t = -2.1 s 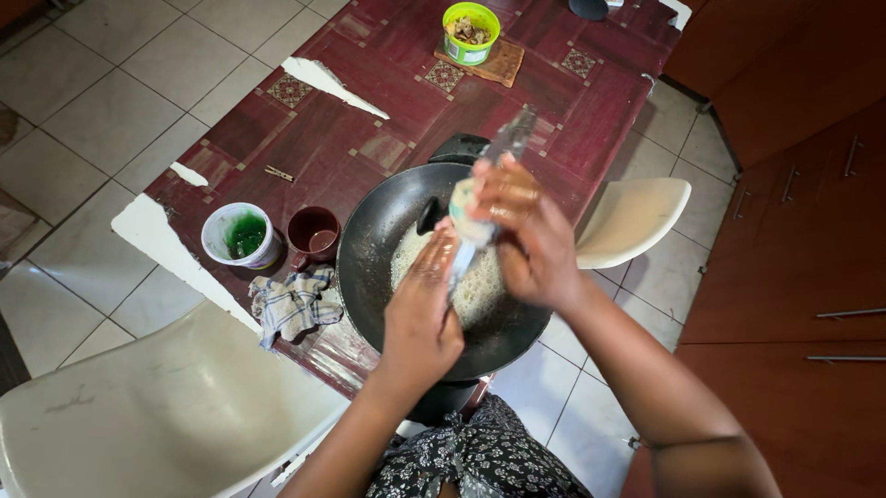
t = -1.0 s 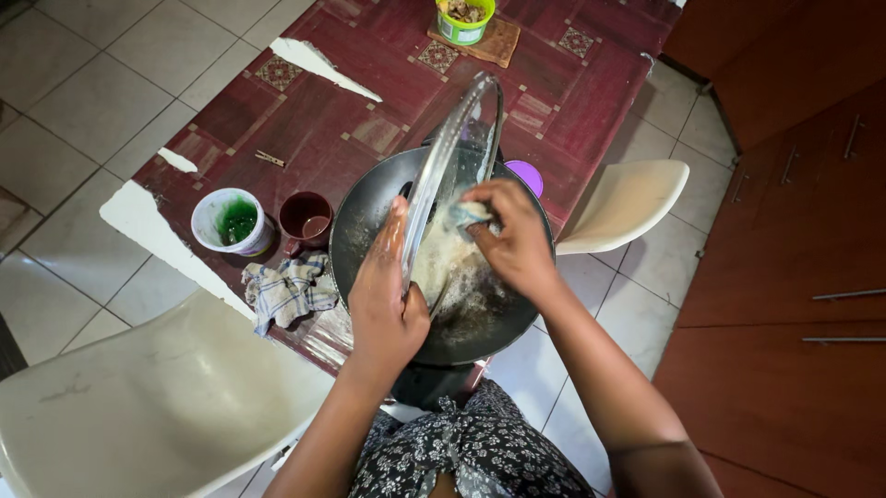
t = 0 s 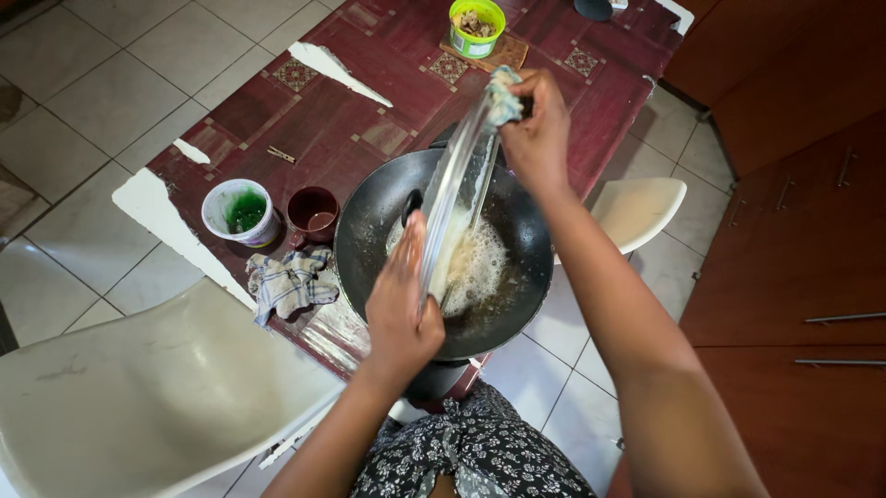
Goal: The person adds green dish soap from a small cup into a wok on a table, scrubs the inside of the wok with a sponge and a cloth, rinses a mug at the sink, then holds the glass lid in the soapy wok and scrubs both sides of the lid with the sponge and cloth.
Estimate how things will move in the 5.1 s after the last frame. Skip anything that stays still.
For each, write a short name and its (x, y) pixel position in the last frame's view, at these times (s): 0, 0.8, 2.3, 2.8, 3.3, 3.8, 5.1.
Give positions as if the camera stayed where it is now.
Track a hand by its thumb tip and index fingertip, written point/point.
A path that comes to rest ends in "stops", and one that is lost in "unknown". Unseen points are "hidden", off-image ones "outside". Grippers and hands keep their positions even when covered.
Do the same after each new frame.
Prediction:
glass lid with black knob: (457, 191) (464, 176) (451, 201) (442, 202) (424, 210) (429, 198) (474, 204)
soapy blue and cream dishcloth: (503, 97) (482, 116) (454, 277) (443, 217) (474, 239) (433, 230) (488, 189)
left hand: (417, 298)/(413, 236) (441, 250)/(439, 163) (434, 306)/(417, 257) (437, 311)/(414, 266) (403, 301)/(367, 246) (424, 281)/(384, 225) (407, 250)/(410, 245)
right hand: (494, 115)/(513, 100) (484, 148)/(488, 131) (429, 291)/(434, 262) (430, 224)/(420, 206) (483, 274)/(468, 238) (422, 241)/(426, 212) (486, 161)/(487, 155)

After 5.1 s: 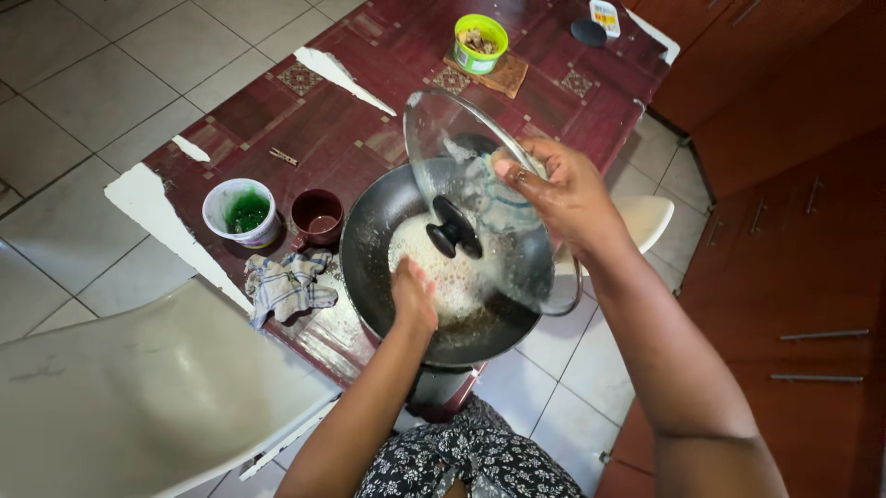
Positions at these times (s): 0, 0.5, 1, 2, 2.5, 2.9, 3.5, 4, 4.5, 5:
glass lid with black knob: (487, 208) (486, 210) (425, 231) (462, 207) (470, 161) (451, 187) (424, 189) (421, 193) (429, 196) (428, 197)
soapy blue and cream dishcloth: (501, 194) (568, 191) (520, 245) hidden hidden (443, 279) (463, 269) (428, 248) (419, 141) (491, 174)
left hand: (407, 255)/(409, 250) (372, 251)/(402, 260) (303, 239)/(324, 260) (411, 216)/(395, 237) (410, 193)/(393, 209) (409, 197)/(392, 221) (370, 162)/(364, 188) (351, 154)/(359, 188) (363, 176)/(366, 192) (368, 202)/(364, 219)
right hand: (502, 166)/(501, 161) (592, 148)/(573, 160) (543, 212)/(519, 231) (464, 270)/(466, 264) (434, 276)/(440, 256) (456, 294)/(459, 274) (468, 271)/(477, 266) (426, 265)/(439, 250) (413, 164)/(425, 121) (493, 181)/(496, 160)

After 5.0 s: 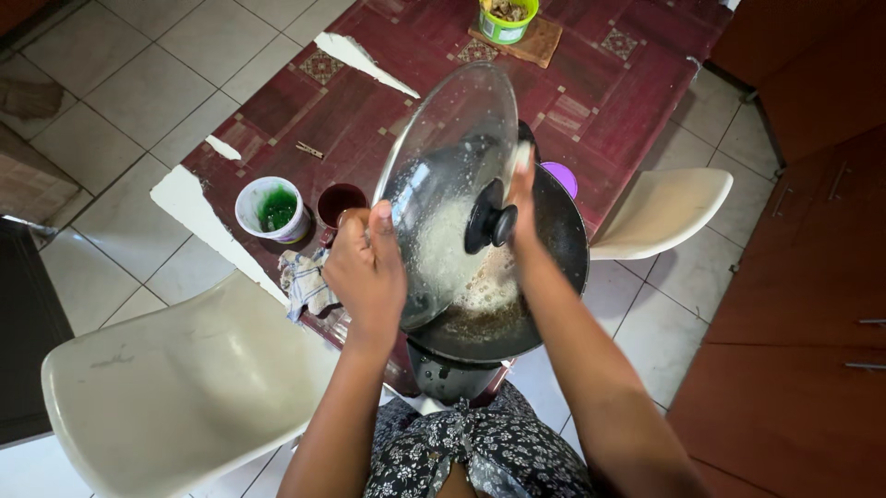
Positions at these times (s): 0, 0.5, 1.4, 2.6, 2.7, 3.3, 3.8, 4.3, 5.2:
glass lid with black knob: (446, 196) (437, 192) (433, 198) (451, 212) (452, 206) (401, 212) (414, 212) (426, 206) (425, 196)
soapy blue and cream dishcloth: (521, 156) (497, 261) (437, 161) (519, 127) (516, 117) (493, 275) (423, 257) (454, 270) (487, 285)
left hand: (382, 206)/(381, 221) (369, 209)/(366, 237) (352, 228)/(370, 250) (397, 188)/(400, 209) (405, 186)/(401, 217) (332, 237)/(345, 259) (332, 240)/(363, 255) (364, 249)/(375, 266) (380, 245)/(374, 266)
right hand: (523, 164)/(526, 140) (481, 285)/(501, 257) (432, 151)/(451, 115) (528, 118)/(524, 103) (526, 119)/(524, 96) (505, 263)/(499, 246) (424, 274)/(425, 256) (439, 292)/(427, 258) (496, 285)/(488, 255)

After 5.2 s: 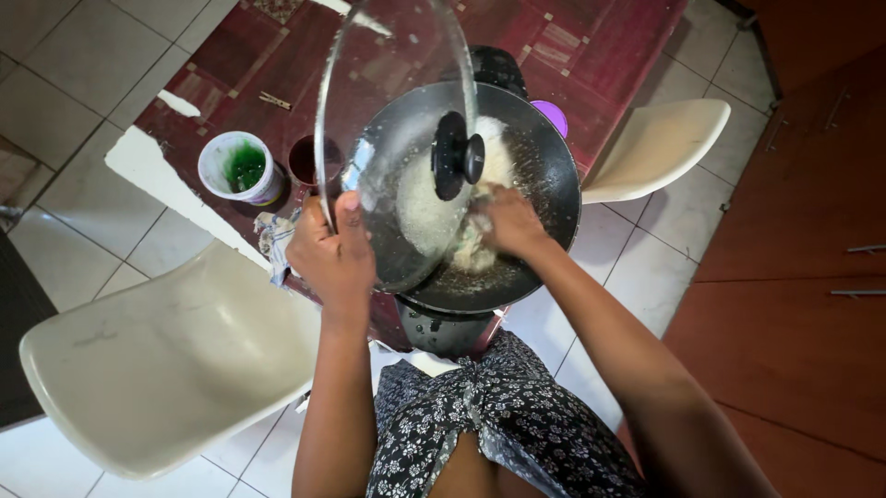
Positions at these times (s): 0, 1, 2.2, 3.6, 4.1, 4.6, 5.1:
glass lid with black knob: (397, 136) (383, 131) (402, 137) (414, 130) (375, 131) (387, 146) (401, 138)
soapy blue and cream dishcloth: (475, 235) hidden (397, 105) hidden (472, 212) (396, 73) (330, 59)
left hand: (351, 193)/(349, 219) (327, 195)/(328, 214) (350, 208)/(358, 218) (334, 161)/(331, 192) (295, 185)/(313, 213) (323, 209)/(343, 233) (327, 217)/(352, 233)
right hand: (484, 234)/(474, 204) (468, 219)/(461, 202) (402, 120)/(424, 60) (492, 156)/(492, 138) (472, 231)/(463, 207) (372, 88)/(371, 36) (353, 90)/(332, 43)

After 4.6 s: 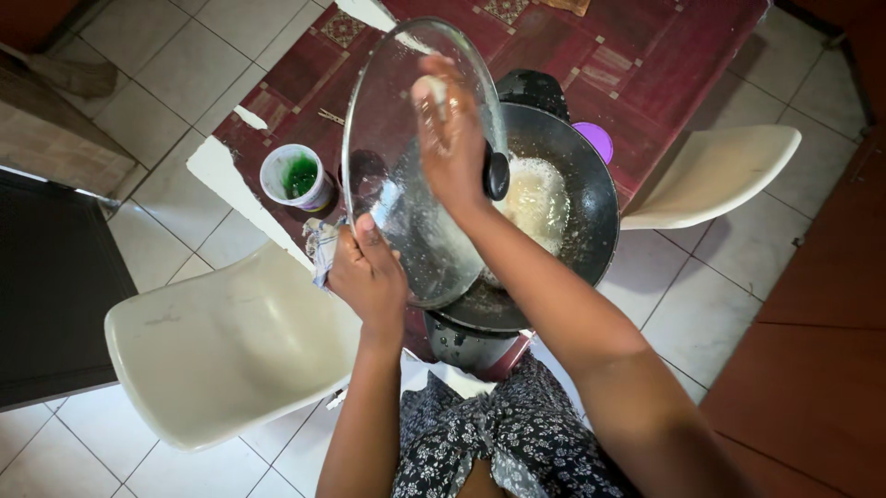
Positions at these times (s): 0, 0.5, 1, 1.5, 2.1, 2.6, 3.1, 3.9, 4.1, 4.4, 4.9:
glass lid with black knob: (424, 163) (438, 156) (421, 166) (409, 165) (411, 161) (413, 158) (413, 159) (419, 166) (421, 162) (427, 168) (528, 185)
soapy blue and cream dishcloth: (436, 97) (378, 83) (455, 168) (505, 222) (463, 177) (442, 180) (479, 219) (428, 238) (358, 207) (417, 34) hidden
left hand: (360, 219)/(378, 242) (363, 226)/(386, 243) (356, 230)/(367, 248) (343, 227)/(355, 243) (341, 231)/(351, 240) (344, 235)/(357, 247) (347, 242)/(360, 254) (346, 245)/(366, 255) (345, 255)/(369, 250) (353, 259)/(378, 267) (476, 298)/(445, 291)
right hand: (413, 110)/(415, 63) (397, 111)/(380, 69) (506, 209)/(512, 175) (502, 220)/(516, 209) (471, 208)/(478, 184) (446, 179)/(446, 173) (493, 213)/(490, 210) (427, 258)/(437, 246) (364, 242)/(365, 218) (440, 60)/(441, 21) (542, 231)/(544, 210)

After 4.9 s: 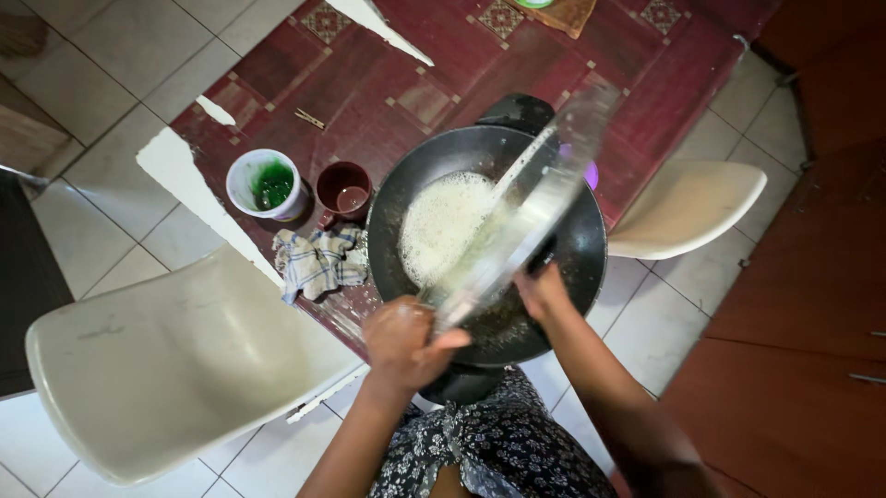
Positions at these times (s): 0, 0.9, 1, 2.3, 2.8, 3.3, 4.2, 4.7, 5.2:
glass lid with black knob: (519, 214) (518, 258) (521, 252) (425, 187) (428, 199) (460, 202) (444, 226) (454, 235) (457, 239)
soapy blue and cream dishcloth: hidden hidden hidden (508, 242) (516, 239) (420, 202) (390, 179) (368, 211) (511, 189)
left hand: (468, 342)/(432, 327) (361, 291)/(363, 286) (357, 284)/(371, 276) (344, 252)/(330, 208) (346, 248)/(328, 211) (384, 264)/(367, 215) (390, 270)/(338, 226) (383, 264)/(339, 220) (386, 253)/(339, 210)
right hand: (525, 257)/(528, 234) (602, 338)/(576, 301) (603, 336)/(577, 300) (509, 254)/(503, 228) (524, 240)/(518, 233) (411, 242)/(411, 218) (385, 228)/(380, 195) (380, 286)/(362, 243) (485, 228)/(498, 182)

